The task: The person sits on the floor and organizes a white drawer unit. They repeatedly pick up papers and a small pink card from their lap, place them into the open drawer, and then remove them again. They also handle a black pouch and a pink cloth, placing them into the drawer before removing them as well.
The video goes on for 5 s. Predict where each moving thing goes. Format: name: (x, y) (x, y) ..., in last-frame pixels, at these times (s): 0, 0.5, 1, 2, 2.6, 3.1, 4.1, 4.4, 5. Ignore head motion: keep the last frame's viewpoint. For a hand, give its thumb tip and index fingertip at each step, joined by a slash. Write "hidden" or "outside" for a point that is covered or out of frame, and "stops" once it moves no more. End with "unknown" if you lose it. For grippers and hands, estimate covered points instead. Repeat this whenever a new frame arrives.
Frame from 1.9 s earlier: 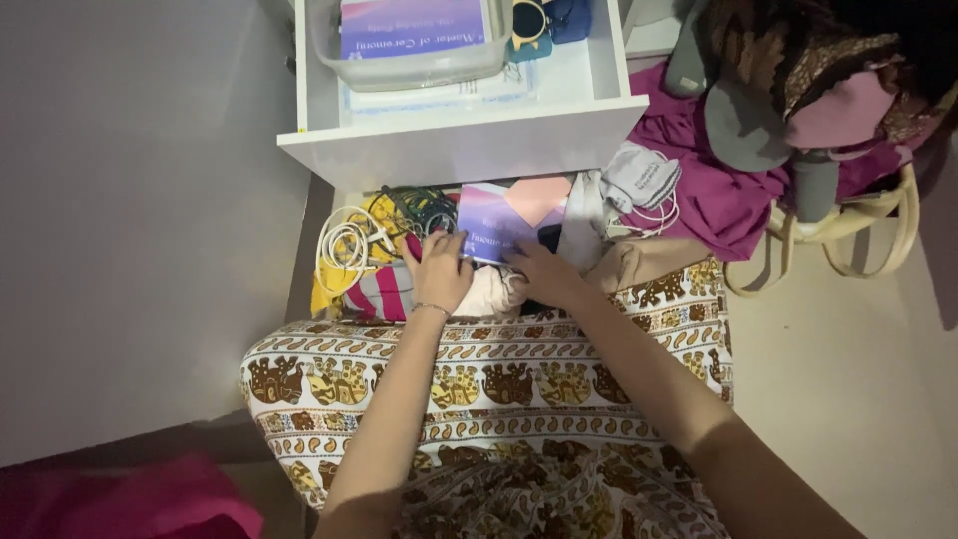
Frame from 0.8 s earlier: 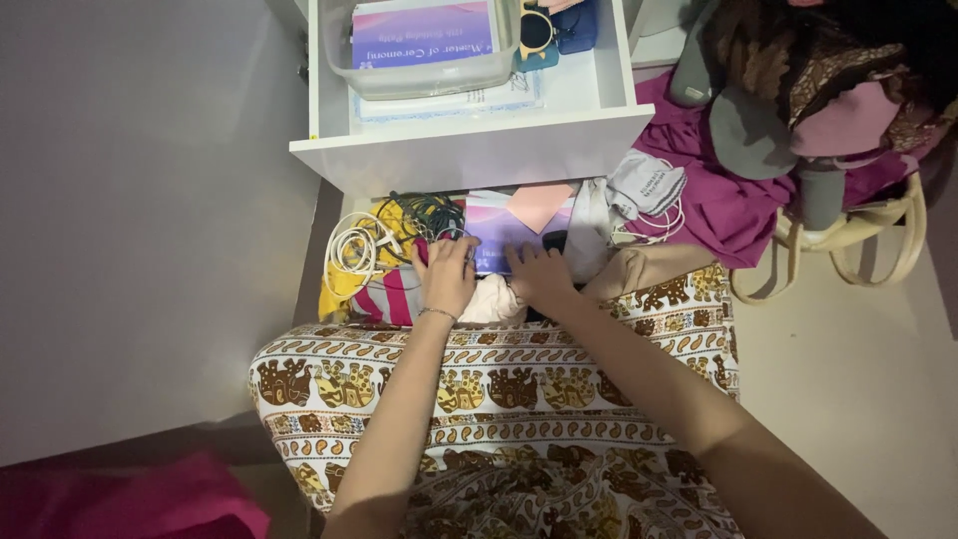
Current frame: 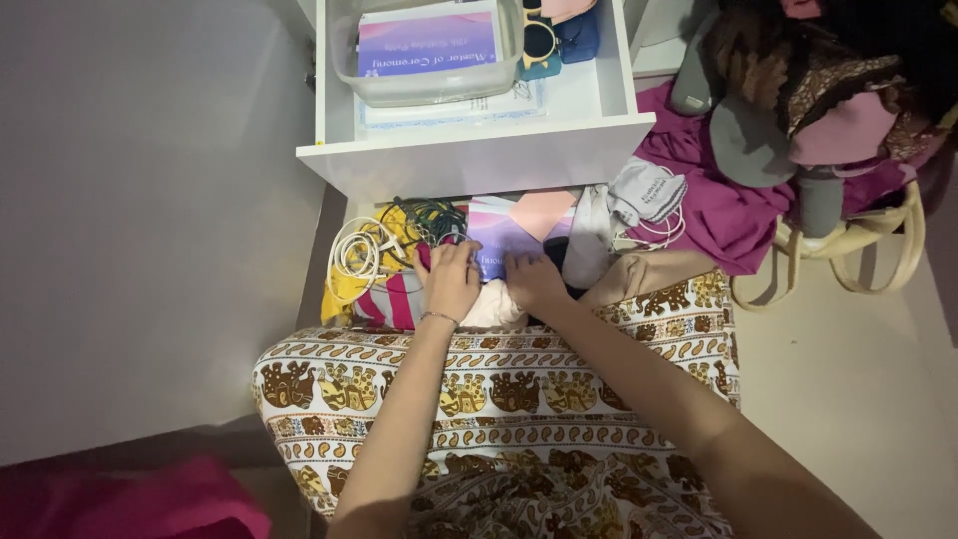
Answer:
purple Master of Ceremony card: (506, 240) (498, 231) (463, 249) (452, 135) outside (420, 19) (415, 59) (417, 59) (423, 44)
clear plastic container: (427, 49) (427, 49) (427, 49) (427, 49) (427, 49) (427, 49) (427, 49) (413, 37) (418, 30)
left hand: (471, 269)/(480, 252) (473, 250)/(475, 248) (435, 274)/(447, 260) (378, 193)/(355, 132) (361, 102)/(344, 72) (355, 108)/(343, 92) (358, 113)/(357, 106) stops
right hand: (510, 277)/(509, 257) (505, 275)/(508, 267) (471, 301)/(465, 281) (558, 135)/(554, 116) outside (496, 24)/(483, 15) (461, 81)/(457, 71) (476, 94)/(466, 84) (482, 80)/(476, 65)

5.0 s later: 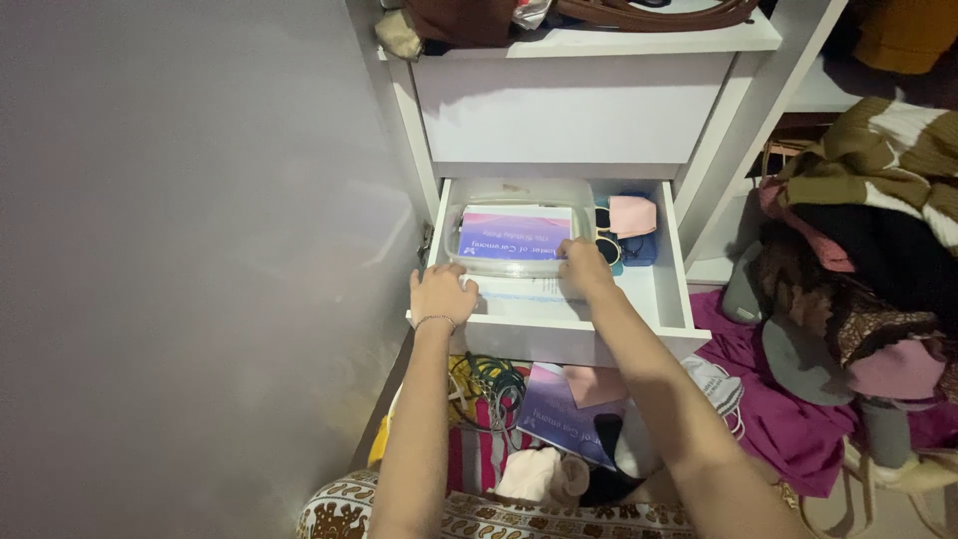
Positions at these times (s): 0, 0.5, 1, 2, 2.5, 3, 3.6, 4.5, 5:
purple Master of Ceremony card: (569, 412) (569, 412) (569, 412) (569, 412) (569, 412) (578, 410) (579, 413) (558, 400) (559, 312)
left hand: (468, 282)/(466, 271) (468, 280)/(465, 275) (468, 273)/(465, 272) (511, 404)/(521, 393) (548, 437)/(549, 411) (537, 420)/(535, 389) (547, 423)/(544, 397) (505, 430)/(517, 412) (474, 351)/(466, 339)
right hand: (565, 268)/(560, 257) (561, 261)/(551, 253) (573, 309)/(573, 285) (600, 443)/(592, 419) (583, 474)/(578, 450) (585, 471)/(575, 448) (586, 470)/(580, 446) (586, 441)/(585, 413) (642, 372)/(629, 372)

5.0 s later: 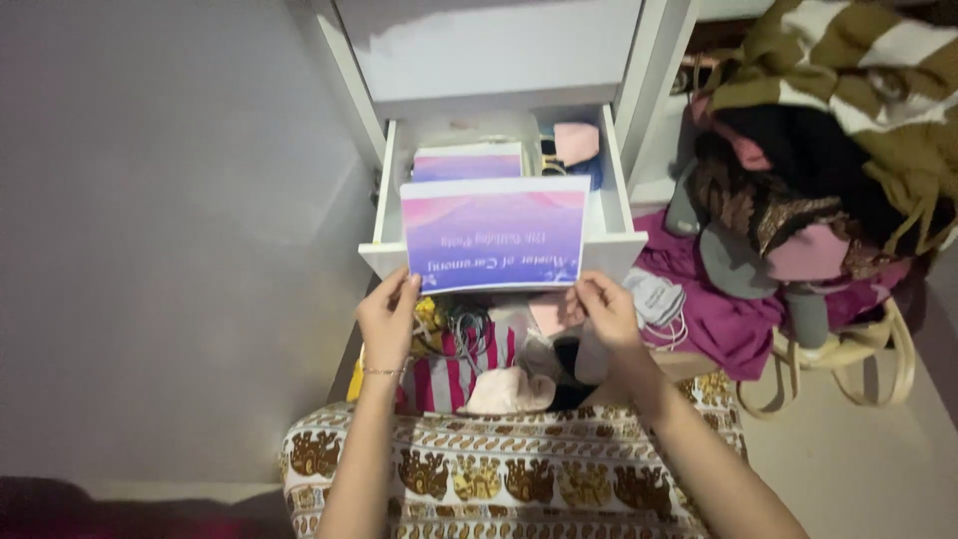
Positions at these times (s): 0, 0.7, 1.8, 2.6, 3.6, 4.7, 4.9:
purple Master of Ceremony card: (494, 234) (505, 130) (465, 162) (462, 167) stops
left hand: (416, 276)/(409, 268) (406, 211)/(410, 212) (400, 216)/(403, 228) stops
right hand: (578, 283)/(567, 285) (548, 148)/(537, 146) (514, 178)/(517, 160) (511, 184)/(515, 177) (488, 175)/(520, 165) (484, 244)/(491, 212) (495, 266)/(500, 225)

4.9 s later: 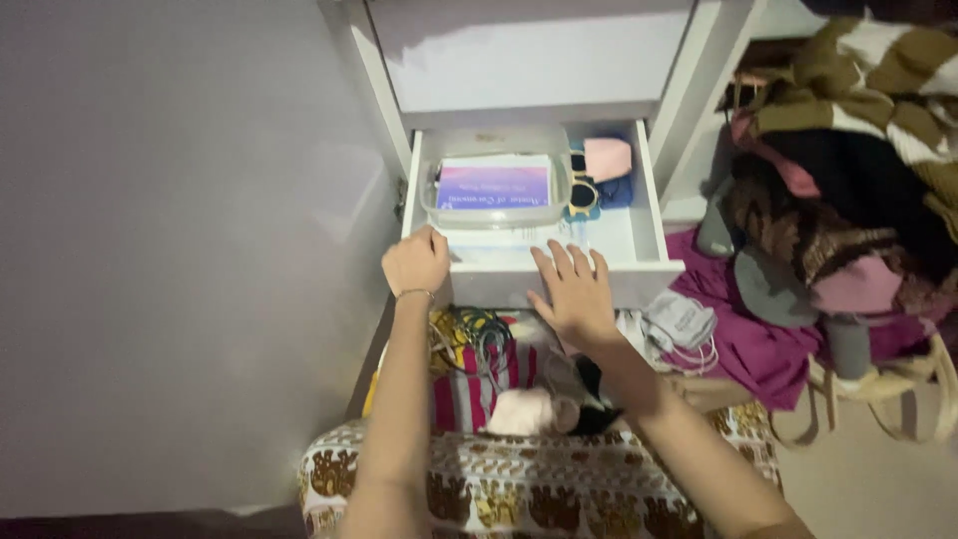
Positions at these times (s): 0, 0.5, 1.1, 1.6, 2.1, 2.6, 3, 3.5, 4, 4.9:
small pink square card: (577, 331) (577, 331) (577, 331) (577, 331) (577, 331) (571, 326) (556, 335) (552, 346) (552, 349) (560, 355)
left hand: (434, 236)/(433, 252) (467, 304)/(446, 269) (553, 415)/(556, 386) (554, 401)/(552, 374) (553, 402)/(553, 377) (551, 397)/(545, 376) (547, 368)/(540, 355) (545, 369)/(539, 354) (546, 368)/(552, 367) (545, 370)/(548, 374)
right hand: (527, 290)/(534, 248) (591, 337)/(591, 298) (581, 390)/(582, 364) (584, 391)/(581, 369) (583, 387)/(581, 354) (581, 361)/(576, 333) (579, 352)/(567, 337) (570, 360)/(565, 341) (558, 381)/(562, 332) (572, 355)/(570, 345)

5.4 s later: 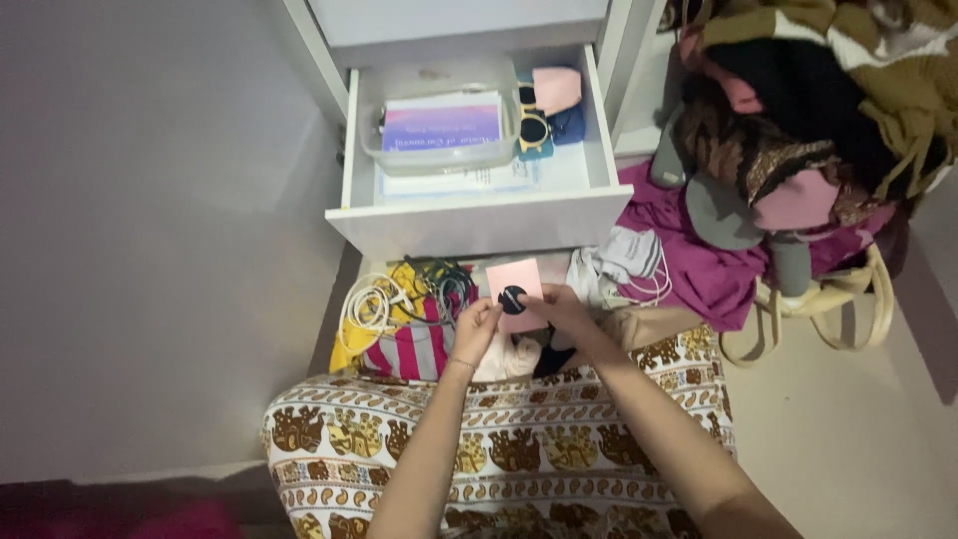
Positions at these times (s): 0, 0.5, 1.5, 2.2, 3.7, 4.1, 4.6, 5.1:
small pink square card: (516, 295) (499, 279) (425, 113) (426, 133) (437, 138) stops
small round black object: (513, 299) (495, 282) hidden hidden hidden hidden hidden hidden
left hand: (499, 305)/(503, 310) (478, 285)/(479, 284) (385, 187)/(384, 205) (388, 193)/(387, 205) (391, 188)/(388, 204) (388, 192)/(389, 211) (468, 337)/(469, 327) (503, 385)/(489, 360)
right hand: (516, 297)/(529, 309) (503, 287)/(514, 297) (454, 120)/(445, 119) (436, 155)/(425, 140) (442, 194)/(438, 165) (493, 247)/(477, 197) (540, 325)/(529, 296) (515, 370)/(503, 332)

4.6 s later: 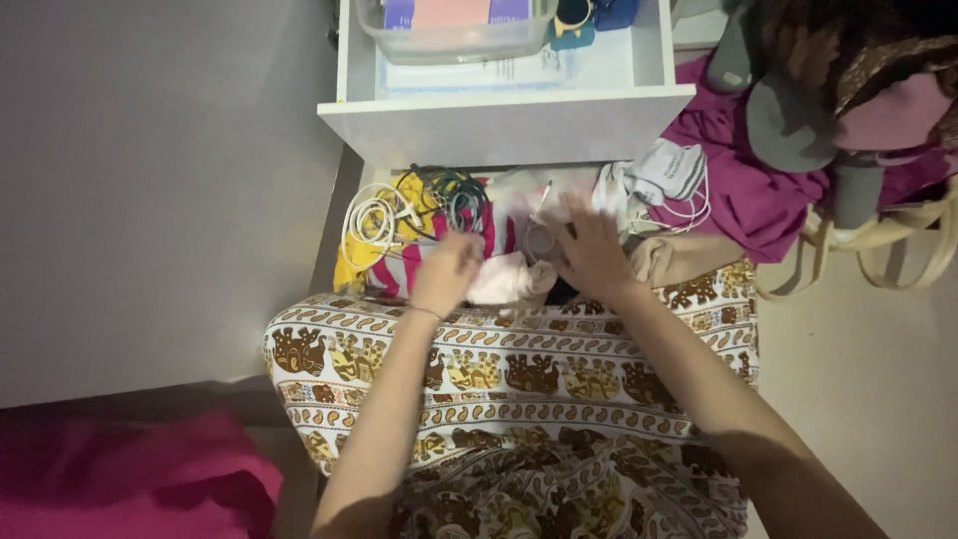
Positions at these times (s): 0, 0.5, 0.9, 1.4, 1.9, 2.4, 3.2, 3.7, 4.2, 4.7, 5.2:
pale pink cloth: (506, 280) (516, 290) (524, 287) (520, 276) (465, 207) (458, 205) (510, 204) (550, 252) stops
blue and black armband pouch: hidden (508, 265) (508, 265) (508, 265) (507, 251) (497, 293) (488, 293) (518, 276) (548, 239) (533, 236) (519, 166)
left hand: (480, 262)/(481, 251) (513, 312)/(499, 285) (518, 307)/(514, 287) (513, 310)/(514, 283) (482, 234)/(454, 217) (474, 226)/(456, 212) (476, 229)/(470, 196) (442, 215)/(452, 193) (521, 253)/(507, 219) (492, 231)/(467, 185) (450, 112)/(467, 99)
right hand: (559, 253)/(551, 219) (529, 299)/(518, 258) (540, 303)/(525, 267) (545, 259)/(534, 246) (541, 219)/(545, 205) (522, 266)/(507, 253) (503, 290)/(479, 272) (548, 284)/(528, 265) (605, 252)/(602, 205) (579, 258)/(593, 177) (591, 137)/(566, 128)

